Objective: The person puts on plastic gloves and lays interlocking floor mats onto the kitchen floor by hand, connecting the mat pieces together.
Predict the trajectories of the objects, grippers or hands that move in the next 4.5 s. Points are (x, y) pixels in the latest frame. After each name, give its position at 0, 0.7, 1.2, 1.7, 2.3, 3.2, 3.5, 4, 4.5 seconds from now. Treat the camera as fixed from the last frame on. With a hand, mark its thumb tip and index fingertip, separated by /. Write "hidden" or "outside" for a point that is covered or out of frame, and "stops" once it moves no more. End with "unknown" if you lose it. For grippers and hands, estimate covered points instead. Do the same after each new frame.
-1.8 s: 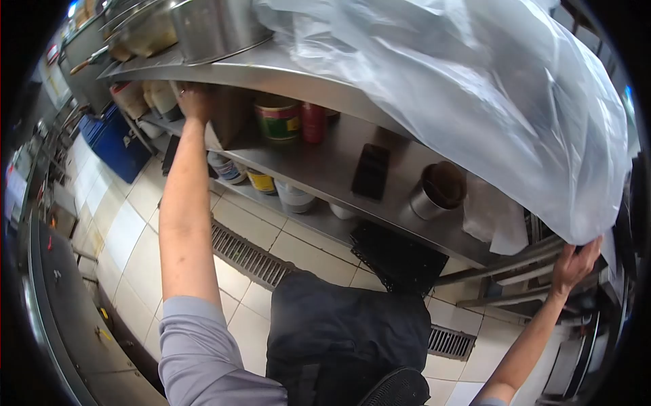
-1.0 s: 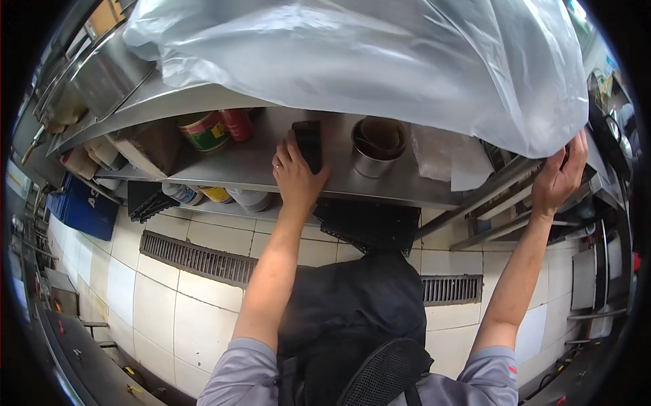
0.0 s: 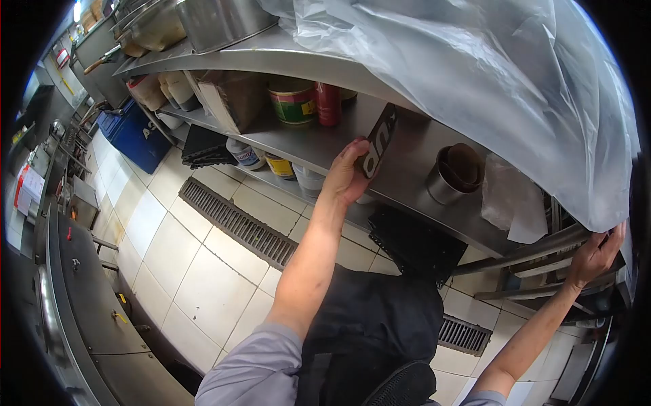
black smartphone: (378, 141) (371, 138) (366, 133) (405, 148) hidden hidden hidden hidden hidden
left hand: (365, 145)/(366, 137) (357, 145)/(367, 136) (369, 137)/(364, 124) (396, 163)/(393, 135) (388, 127)/(398, 110) unknown

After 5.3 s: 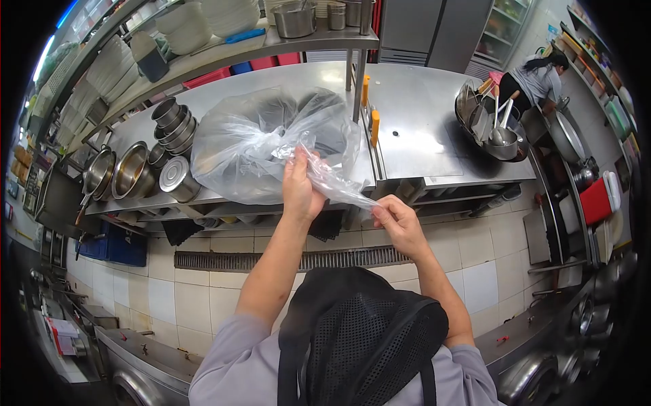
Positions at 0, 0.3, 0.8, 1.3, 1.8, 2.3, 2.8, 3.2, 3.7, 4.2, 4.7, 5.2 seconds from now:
clear plastic glove: (344, 189) (376, 195) (387, 200) (389, 219) (333, 237) (212, 285) (117, 313) (101, 311) (85, 318) (88, 330) (89, 326) (85, 332)
clear plastic glove: (310, 167) (293, 178) (320, 211) (307, 244) (311, 272) (205, 318) (134, 340) (119, 342) (98, 338) (95, 342) (93, 352) (98, 345)
left hand: (295, 151)/(305, 151) (255, 141)/(263, 144) (312, 193)/(325, 177) (304, 184)/(311, 208) (310, 229)/(314, 226) (219, 295)/(226, 292) (112, 322)/(118, 323) (101, 325)/(104, 325) (85, 330)/(86, 331) (79, 327)/(83, 328) (82, 342)/(82, 341) (83, 321)/(82, 323)
right hand: (377, 210)/(373, 216) (424, 193)/(425, 204) (417, 177)/(427, 188) (413, 193)/(410, 198) (332, 208)/(335, 208) (187, 280)/(183, 270) (104, 295)/(107, 295) (90, 297)/(92, 297) (75, 306)/(77, 307) (70, 315)/(64, 306) (77, 309)/(81, 307) (78, 313)/(82, 315)

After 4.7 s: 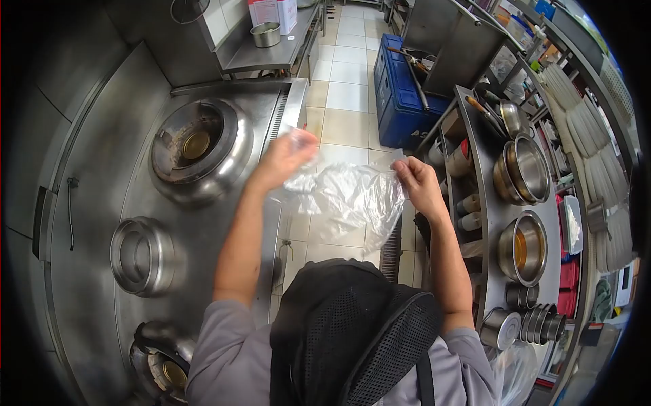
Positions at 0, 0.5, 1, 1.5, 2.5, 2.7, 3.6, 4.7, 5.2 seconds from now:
clear plastic glove: (361, 198) (347, 182) (352, 178) (304, 190) (190, 307) (184, 326) (161, 291) (191, 234) (173, 231)
clear plastic glove: (297, 185) (320, 211) (341, 237) (281, 227) hidden hidden (167, 317) (156, 246) (195, 267)
left hand: (312, 148)/(313, 144) (381, 209)/(371, 190) (379, 203)/(371, 189) (270, 198)/(276, 194) (177, 311)/(186, 310) (178, 332)/(185, 333) (150, 292)/(157, 292) (169, 242)/(158, 231) (201, 260)/(199, 257)
right hand: (395, 165)/(397, 175) (389, 172)/(384, 179) (380, 185)/(376, 190) (336, 174)/(339, 176) (135, 265)/(134, 262) (146, 256)/(145, 254) (157, 227)/(157, 229) (200, 213)/(199, 212) (192, 207)/(197, 204)

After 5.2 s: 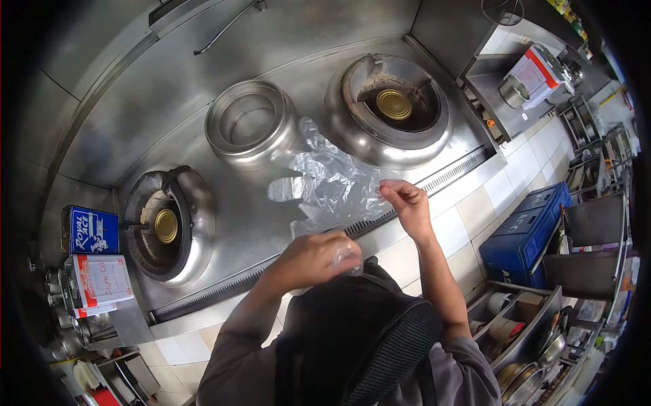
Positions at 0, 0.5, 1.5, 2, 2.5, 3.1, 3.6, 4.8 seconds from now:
clear plastic glove: (338, 183) (339, 175) (370, 167) (384, 168) (383, 167) (398, 164) (416, 158) (424, 175)
clear plastic glove: (341, 259) (359, 219) (365, 238) (377, 226) (399, 224) (402, 211) (404, 214) (430, 234)
left hand: (355, 264)/(353, 255) (382, 227)/(370, 216) (369, 191)/(365, 184) (398, 200)/(396, 191) (412, 220)/(409, 204) (408, 205)/(408, 199) (420, 209)/(418, 203) (445, 224)/(448, 222)
right hand: (380, 191)/(386, 193) (374, 193)/(387, 210) (419, 219)/(416, 209) (399, 215)/(399, 198) (421, 186)/(394, 188) (446, 177)/(424, 176) (450, 178)/(435, 162) (441, 177)/(427, 169)

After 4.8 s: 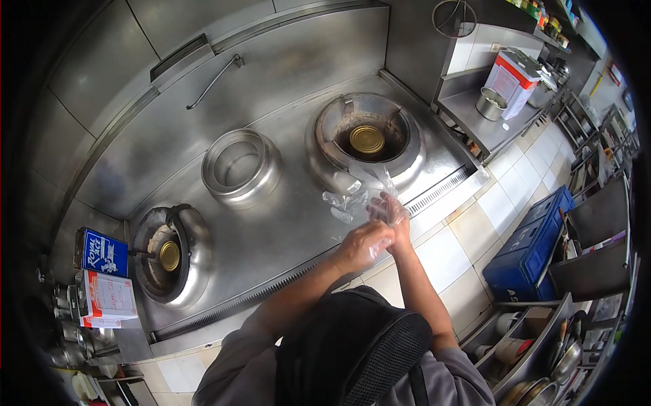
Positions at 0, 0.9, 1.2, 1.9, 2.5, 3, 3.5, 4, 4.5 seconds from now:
clear plastic glove: (368, 197) (379, 192) (377, 196) (386, 199) (393, 186) (391, 176) (390, 170) (390, 168) (395, 170)
clear plastic glove: (372, 250) (374, 250) (372, 250) (386, 242) (391, 226) (381, 228) (384, 214) (382, 216) (387, 222)
left hand: (388, 240)/(389, 237) (399, 231)/(398, 226) (396, 234)/(396, 229) (402, 237)/(400, 232) (402, 227)/(399, 220) (396, 220)/(393, 210) (395, 213)/(392, 207) (391, 215)/(388, 207) (396, 226)/(392, 217)
right hand: (389, 197)/(380, 193) (407, 194)/(387, 193) (402, 194)/(389, 192) (409, 186)/(377, 183) (408, 177)/(396, 170) (416, 168)/(392, 160) (412, 155)/(392, 148) (414, 155)/(390, 146) (399, 154)/(391, 149)

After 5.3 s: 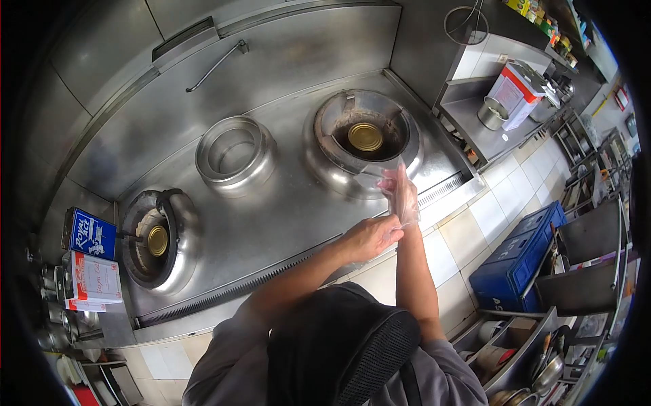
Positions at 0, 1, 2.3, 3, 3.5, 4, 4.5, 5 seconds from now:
clear plastic glove: (384, 238) (353, 199) (345, 195) (311, 169) (317, 177) (330, 183) (320, 188) (332, 174)
left hand: (401, 235)/(396, 229) (362, 181)/(365, 169) (320, 179)/(318, 183) (342, 200)/(336, 194) (355, 216)/(348, 207) (343, 199)/(339, 197) (344, 216)/(349, 212) (343, 205)/(339, 192)
right hand: (400, 165)/(389, 166) (369, 201)/(367, 199) (433, 180)/(433, 175) (350, 210)/(354, 199) (353, 215)/(353, 209) (368, 211)/(372, 213) (353, 213)/(359, 213) (347, 221)/(353, 218)

